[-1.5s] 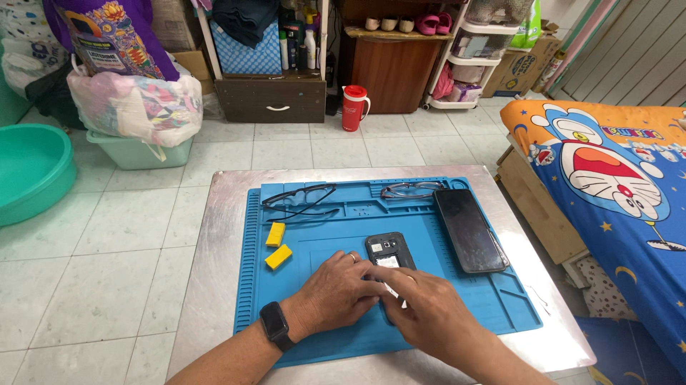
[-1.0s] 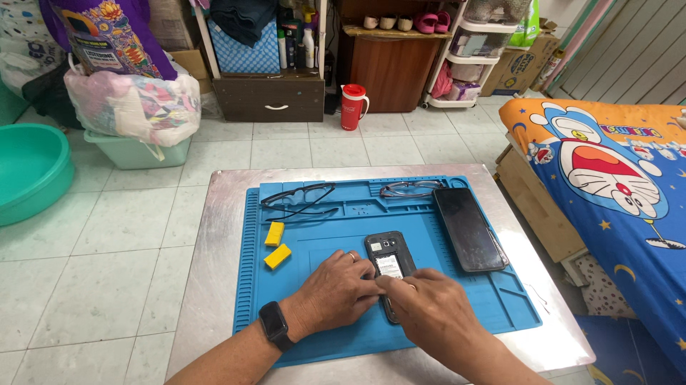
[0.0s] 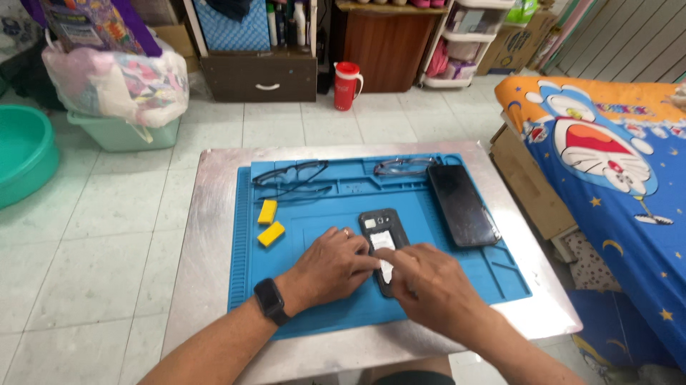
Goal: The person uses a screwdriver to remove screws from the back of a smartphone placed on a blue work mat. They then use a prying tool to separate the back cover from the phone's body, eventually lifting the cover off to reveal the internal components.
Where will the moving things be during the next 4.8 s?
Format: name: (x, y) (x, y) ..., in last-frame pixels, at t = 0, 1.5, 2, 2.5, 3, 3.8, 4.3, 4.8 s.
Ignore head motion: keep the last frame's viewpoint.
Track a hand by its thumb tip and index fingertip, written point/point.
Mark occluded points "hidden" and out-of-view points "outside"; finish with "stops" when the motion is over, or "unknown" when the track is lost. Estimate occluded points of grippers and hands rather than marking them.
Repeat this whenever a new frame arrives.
black smartphone with exposed battery: (385, 250) (386, 252) (413, 229) (395, 247) stops
brass precision screwdriver: hidden (399, 268) (423, 235) hidden hidden hidden (449, 287) (438, 289)
left hand: (371, 269)/(373, 271) (371, 269)/(378, 266) (392, 251)/(400, 247) (392, 295)/(399, 279) (407, 291)/(390, 293) (394, 291)/(386, 289) (385, 281)/(376, 282) (379, 283)/(381, 283)
right hand: (400, 270)/(378, 256) (404, 272)/(379, 252) (425, 240)/(426, 234) (415, 266)/(400, 253) (413, 272)/(403, 261) (420, 273)/(410, 259) (459, 272)/(461, 262) (447, 274)/(448, 265)

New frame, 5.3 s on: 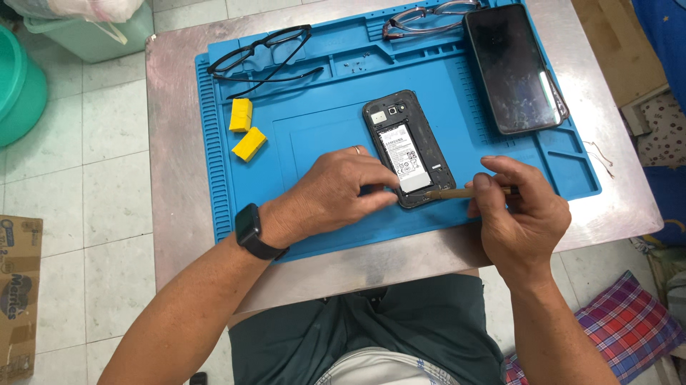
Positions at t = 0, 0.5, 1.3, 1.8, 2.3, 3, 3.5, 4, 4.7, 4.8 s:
brass precision screwdriver: (467, 194) (472, 194) (467, 197) (476, 203) (475, 201) (414, 113) (402, 105) (399, 102) (379, 97) (377, 98)
left hand: (395, 199)/(400, 190) (406, 193)/(398, 198) (376, 47)/(355, 58) (357, 56)/(353, 71) (363, 40)/(346, 53) (359, 131)/(359, 118) (362, 130)/(353, 128) (362, 128)/(354, 129) (357, 125)/(353, 132) (356, 124)/(352, 133)
right hand: (484, 174)/(487, 164) (491, 176)/(497, 165) (494, 184)/(497, 169) (494, 189)/(500, 171) (501, 186)/(505, 170) (443, 72)/(424, 51) (422, 63)/(401, 55) (420, 62)/(403, 54) (398, 63)/(382, 57) (396, 64)/(380, 59)

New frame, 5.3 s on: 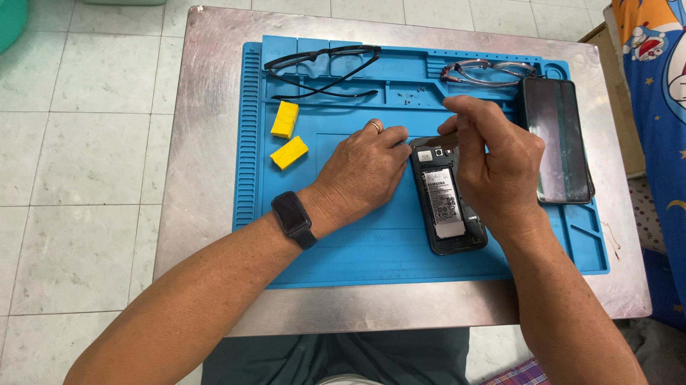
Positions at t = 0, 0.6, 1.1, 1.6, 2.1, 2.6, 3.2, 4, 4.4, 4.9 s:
black smartphone with exposed battery: (447, 196) (445, 199) (448, 197) (450, 208) (449, 208) (447, 205) (443, 187) (430, 185) (435, 184) (417, 189)
brass precision screwdriver: (442, 140) hidden hidden hidden hidden hidden hidden (458, 118) (466, 116) (501, 152)
left hand: (405, 157)/(399, 158) (403, 159)/(396, 160) (407, 154)/(397, 156) (406, 158)/(402, 157) (406, 161)/(405, 157) (395, 167)/(402, 156) (499, 279)/(497, 246) (456, 240)/(434, 185) (424, 227)/(425, 154) (384, 217)/(409, 140)
right hand: (467, 113)/(447, 106) (442, 111)/(418, 80) (432, 107)/(418, 74) (439, 120)/(412, 75) (444, 118)/(418, 83) (443, 115)/(424, 80) (451, 118)/(429, 77) (449, 109)/(460, 53) (454, 109)/(450, 98) (497, 140)/(486, 143)

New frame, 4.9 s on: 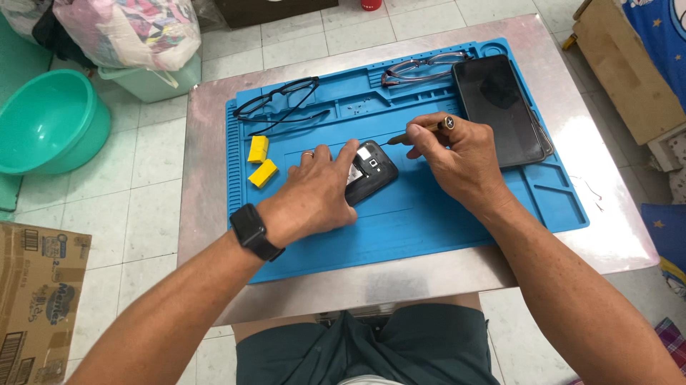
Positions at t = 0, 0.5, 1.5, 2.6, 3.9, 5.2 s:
black smartphone with exposed battery: (356, 180) (351, 175) (363, 175) (363, 171) (359, 194) (366, 184)
brass precision screwdriver: (418, 133) (403, 140) (409, 139) (410, 139) (474, 111) (440, 197)
left hand: (341, 210)/(352, 142) (344, 214)/(343, 142) (357, 192)/(358, 160) (359, 189)/(355, 160) (374, 215)/(350, 168) (378, 200)/(375, 137)
right hand: (409, 123)/(404, 128) (395, 139)/(402, 162) (384, 149)/(374, 139) (379, 150)/(374, 131) (448, 114)/(426, 116) (426, 189)/(413, 179)

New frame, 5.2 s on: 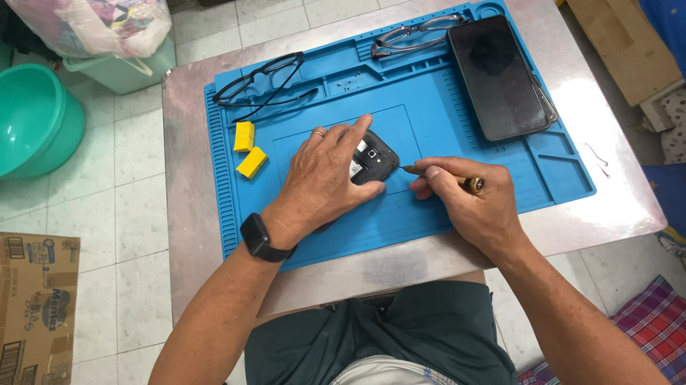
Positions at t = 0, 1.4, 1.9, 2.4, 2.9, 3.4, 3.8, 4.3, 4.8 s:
black smartphone with exposed battery: (362, 168) (346, 187) (350, 189) (347, 190) (346, 191) (344, 191) (349, 191) (343, 193) (343, 193)
brass precision screwdriver: (442, 178) (396, 193) (373, 191) (369, 193) (372, 187) (370, 195) (383, 192) (378, 158) (420, 158)
left hand: (376, 185)/(369, 117) (340, 228)/(322, 162) (337, 222)/(324, 191) (335, 220)/(322, 193) (333, 222)/(321, 198) (335, 220)/(322, 190) (338, 163)/(324, 176) (324, 158)/(318, 171) (327, 157)/(330, 164)
right hand: (427, 170)/(413, 160) (383, 194)/(375, 188) (361, 190)/(352, 185) (357, 191)/(350, 184) (355, 181)/(348, 174) (357, 192)/(349, 188) (366, 189)/(362, 179) (374, 175)/(363, 156) (406, 178)/(404, 168)

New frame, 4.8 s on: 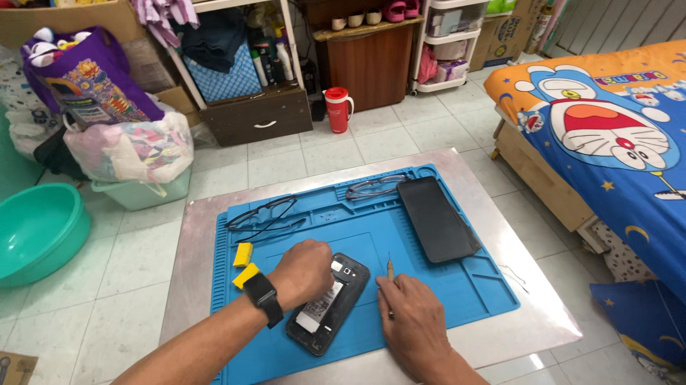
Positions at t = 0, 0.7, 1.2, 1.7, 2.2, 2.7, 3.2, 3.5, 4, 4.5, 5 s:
right hand: (380, 292)/(378, 283) (373, 296)/(383, 293) (372, 297)/(381, 294) (372, 298)/(382, 294) (372, 298)/(380, 294) (373, 297)/(380, 294) (372, 297)/(381, 294) (372, 297)/(381, 294) (372, 299)/(380, 295) (371, 300)/(382, 293) (366, 305)/(380, 293)

